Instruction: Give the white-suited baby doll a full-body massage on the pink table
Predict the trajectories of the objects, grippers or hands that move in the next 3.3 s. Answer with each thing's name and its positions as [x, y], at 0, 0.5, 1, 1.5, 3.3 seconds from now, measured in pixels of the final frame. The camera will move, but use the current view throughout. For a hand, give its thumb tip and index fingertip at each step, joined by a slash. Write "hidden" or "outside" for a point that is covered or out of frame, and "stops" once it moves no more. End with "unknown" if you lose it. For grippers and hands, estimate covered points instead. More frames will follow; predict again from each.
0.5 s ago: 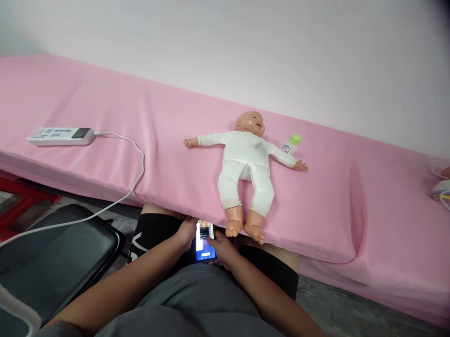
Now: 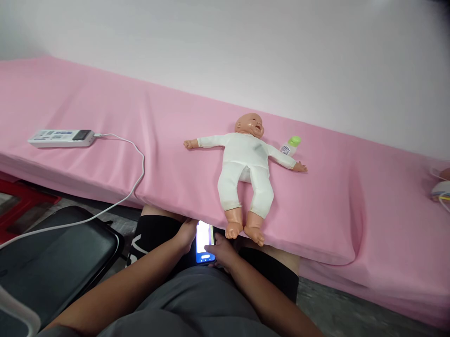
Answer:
left hand: [202, 214]/[203, 212] [202, 215]/[202, 213] [203, 215]/[203, 213] [209, 233]/[200, 217] unknown

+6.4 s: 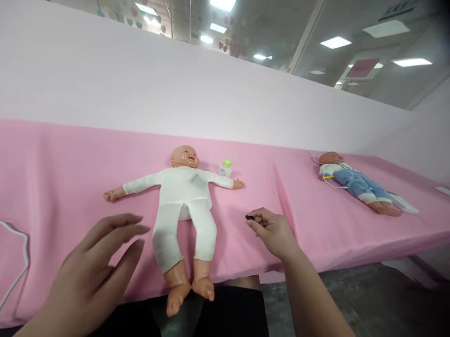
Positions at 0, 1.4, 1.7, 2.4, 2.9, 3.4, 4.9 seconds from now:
small black remote clicker: [250, 218] [274, 206] stops
left hand: [133, 250]/[145, 233] [149, 188]/[141, 180] unknown
right hand: [247, 222]/[248, 220] [234, 192]/[228, 188] [235, 192]/[231, 188] [234, 189]/[235, 182] [206, 169]/[205, 167] unknown

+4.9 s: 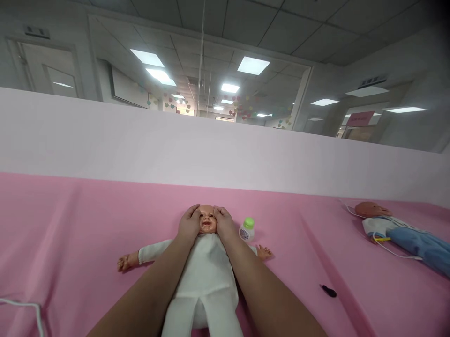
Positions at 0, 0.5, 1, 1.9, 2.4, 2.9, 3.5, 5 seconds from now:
left hand: [201, 210]/[200, 206] [205, 211]/[202, 206] [202, 210]/[202, 205] [205, 213]/[202, 206] [205, 210]/[203, 206] [207, 212]/[202, 206] [205, 211]/[202, 204] [208, 226]/[201, 211]
right hand: [213, 210]/[213, 209] [210, 211]/[214, 208] [214, 213]/[214, 208] [213, 214]/[215, 208] [214, 210]/[215, 209] [210, 213]/[214, 208] [215, 213]/[216, 206] [211, 224]/[215, 208]

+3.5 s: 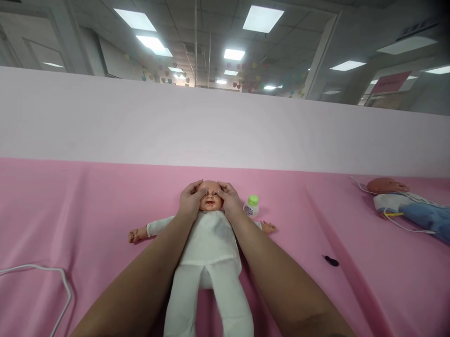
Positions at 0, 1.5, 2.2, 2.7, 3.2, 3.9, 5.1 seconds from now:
left hand: [207, 188]/[203, 182] [210, 203]/[202, 190] [208, 206]/[198, 190] [206, 202]/[198, 189] [202, 201]/[198, 191] [208, 205]/[198, 191] [206, 198]/[200, 189]
right hand: [217, 190]/[217, 184] [213, 201]/[217, 186] [212, 208]/[220, 186] [213, 208]/[219, 188] [217, 202]/[218, 191] [211, 208]/[219, 190] [217, 199]/[221, 187]

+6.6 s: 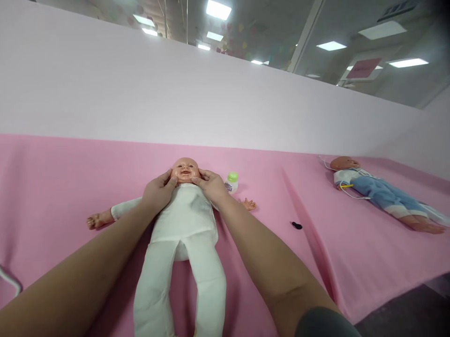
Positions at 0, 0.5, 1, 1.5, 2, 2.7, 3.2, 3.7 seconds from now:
left hand: [177, 178]/[174, 170] [184, 181]/[180, 175] [175, 176]/[177, 173] [166, 185]/[165, 179] [176, 190]/[179, 187] [227, 166]/[233, 179] [150, 188]/[175, 190] [116, 192]/[164, 188]
right hand: [192, 178]/[196, 169] [186, 181]/[197, 173] [195, 177]/[196, 172] [201, 178]/[202, 181] [233, 181]/[230, 182] [223, 185]/[224, 167] [147, 274]/[142, 214] [134, 280]/[148, 209]

